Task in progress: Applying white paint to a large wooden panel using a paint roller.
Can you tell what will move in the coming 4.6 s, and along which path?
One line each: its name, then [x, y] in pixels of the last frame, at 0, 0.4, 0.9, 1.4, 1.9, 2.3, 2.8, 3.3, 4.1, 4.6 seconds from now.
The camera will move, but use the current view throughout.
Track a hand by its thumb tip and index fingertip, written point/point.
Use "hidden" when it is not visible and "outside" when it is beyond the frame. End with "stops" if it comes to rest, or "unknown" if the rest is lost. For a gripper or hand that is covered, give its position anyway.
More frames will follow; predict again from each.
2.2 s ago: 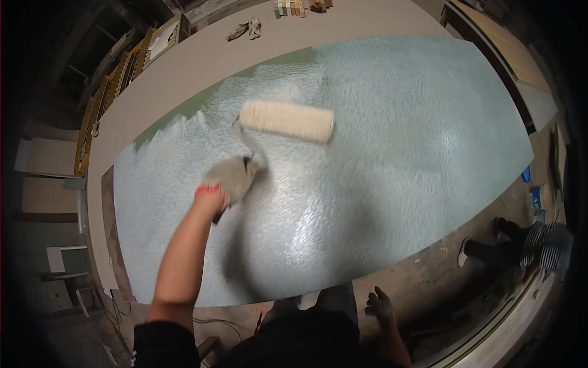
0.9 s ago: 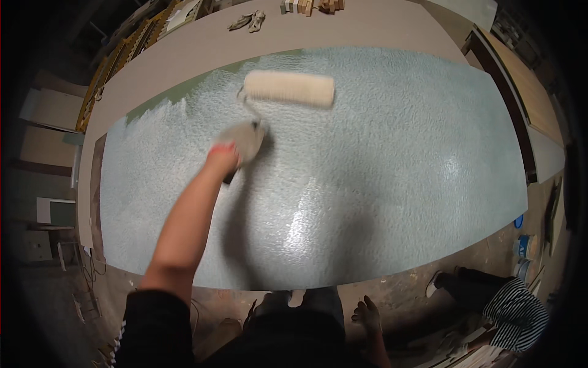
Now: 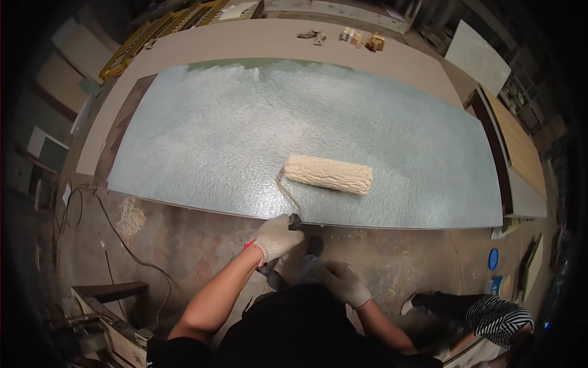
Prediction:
paint roller with cream sleeve and black handle: [328, 174] [287, 128] [262, 124] [188, 61] [218, 119] [194, 63] [179, 93] [188, 61] [184, 58] [161, 129]
left hand: [302, 233]/[291, 232] [339, 214]/[340, 211] [290, 238]/[299, 229] [185, 259]/[190, 262] [173, 236]/[179, 238] [186, 265]/[189, 269] [175, 271]/[177, 274] [158, 253]/[159, 257] [148, 249]/[151, 252] [148, 253]/[148, 256]
right hand: [315, 274]/[315, 272] [327, 253]/[334, 221] [320, 161]/[315, 143] [213, 73]/[214, 67] [256, 149]/[257, 133] [209, 84]/[216, 76] [198, 124]/[205, 111] [196, 83]/[203, 74] [183, 84]/[193, 78] [152, 174]/[162, 153]

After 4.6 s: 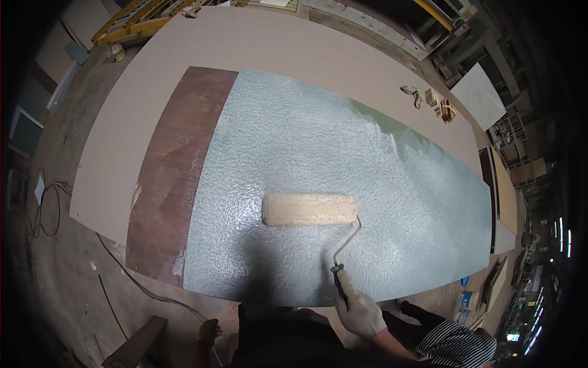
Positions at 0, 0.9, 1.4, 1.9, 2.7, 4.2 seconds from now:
paint roller with cream sleeve and black handle: [310, 210] [327, 226] [337, 197] [327, 94] [368, 137] [367, 170]
left hand: [217, 320]/[218, 323] [215, 310]/[216, 310] [225, 328]/[226, 330] [212, 304]/[212, 306] [222, 310]/[222, 312] [226, 308]/[227, 309]
right hand: [339, 291]/[343, 261] [368, 288]/[367, 266] [358, 268]/[363, 247] [351, 135]/[350, 122] [382, 196]/[385, 181] [387, 235]/[390, 215]

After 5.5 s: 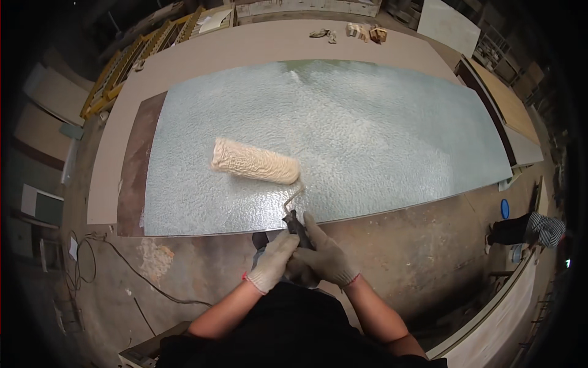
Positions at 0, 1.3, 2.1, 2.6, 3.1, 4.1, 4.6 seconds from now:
paint roller with cream sleeve and black handle: [256, 162] [313, 73] [305, 54] [327, 82] [335, 80] [308, 70] [312, 56]
left hand: [295, 239]/[299, 235] [306, 105]/[294, 109] [299, 82]/[293, 84] [320, 109]/[305, 117] [325, 108]/[308, 116] [298, 94]/[285, 104] [302, 79]/[287, 86]
right hand: [296, 250]/[305, 217] [431, 247]/[430, 244] [445, 243]/[444, 246] [446, 259]/[445, 263] [446, 246]/[442, 248] [447, 248]/[445, 249] [446, 242]/[443, 243]

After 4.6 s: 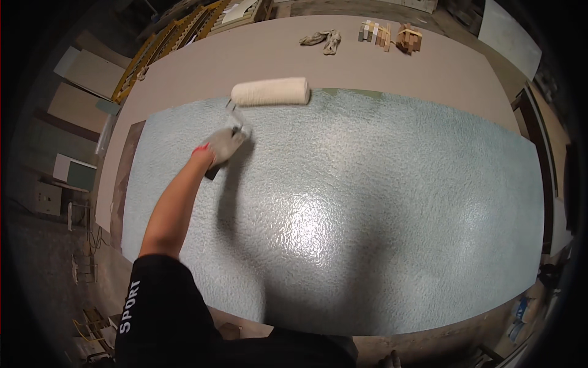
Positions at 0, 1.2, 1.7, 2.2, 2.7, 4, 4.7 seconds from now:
paint roller with cream sleeve and black handle: [269, 92] [321, 104] [300, 186] [259, 308] [318, 193] [367, 90] [348, 87]
left hand: [243, 135]/[232, 139] [283, 152]/[265, 158] [260, 242]/[247, 237] [234, 358]/[229, 352] [269, 238]/[254, 234] [329, 138]/[333, 131] [339, 136]/[328, 135]
right hand: [389, 355]/[390, 352] [380, 361]/[380, 360] [384, 357]/[388, 351] [411, 344]/[414, 336] [393, 355]/[394, 358] outside [445, 354]/[442, 361]

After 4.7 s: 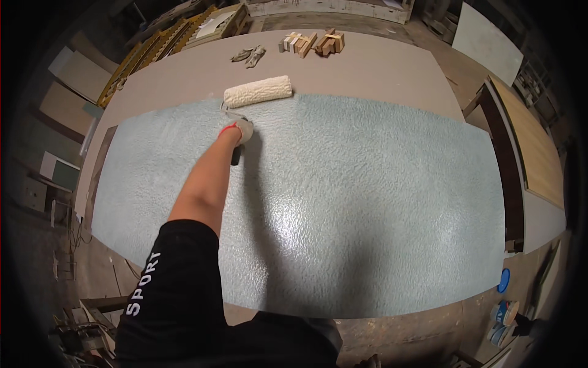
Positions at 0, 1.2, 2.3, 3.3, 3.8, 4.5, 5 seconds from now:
paint roller with cream sleeve and black handle: [258, 91] [239, 133] [259, 89] [282, 105] [285, 95] [275, 238] [258, 291]
left hand: [248, 131]/[242, 132] [214, 168]/[206, 178] [239, 120]/[229, 130] [253, 143]/[242, 151] [259, 124]/[248, 135] [252, 298]/[244, 293] [324, 346]/[332, 338]
right hand: [375, 356]/[369, 363] [391, 342]/[390, 339] [386, 328]/[389, 323] [376, 347]/[375, 344] [374, 358]/[378, 353] [371, 352]/[372, 342] outside/[328, 339]

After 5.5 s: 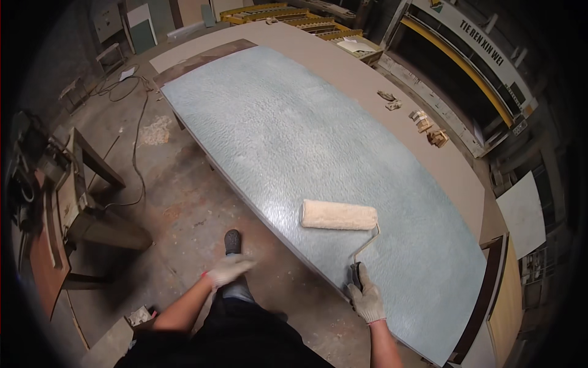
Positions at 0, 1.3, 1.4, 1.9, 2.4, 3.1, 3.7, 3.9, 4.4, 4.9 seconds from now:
paint roller with cream sleeve and black handle: [340, 215] [306, 97] [317, 82] [281, 92] [288, 77] [238, 107] [283, 49] [273, 50] [242, 84] [290, 55]
left hand: [248, 266]/[248, 266] [167, 223]/[167, 227] [164, 210]/[164, 214] [156, 177]/[155, 181] [152, 170]/[152, 175] [146, 159]/[145, 162] [145, 144]/[144, 148] [146, 142]/[146, 146] [149, 149]/[149, 153] [147, 134]/[147, 138]
right hand: [350, 284]/[360, 262] [305, 134]/[315, 122] [314, 113]/[321, 107] [259, 130]/[279, 123] [273, 104]/[290, 101] [207, 140]/[227, 131] [273, 67]/[281, 65] [261, 72]/[271, 71] [205, 105]/[224, 106] [275, 76]/[288, 77]

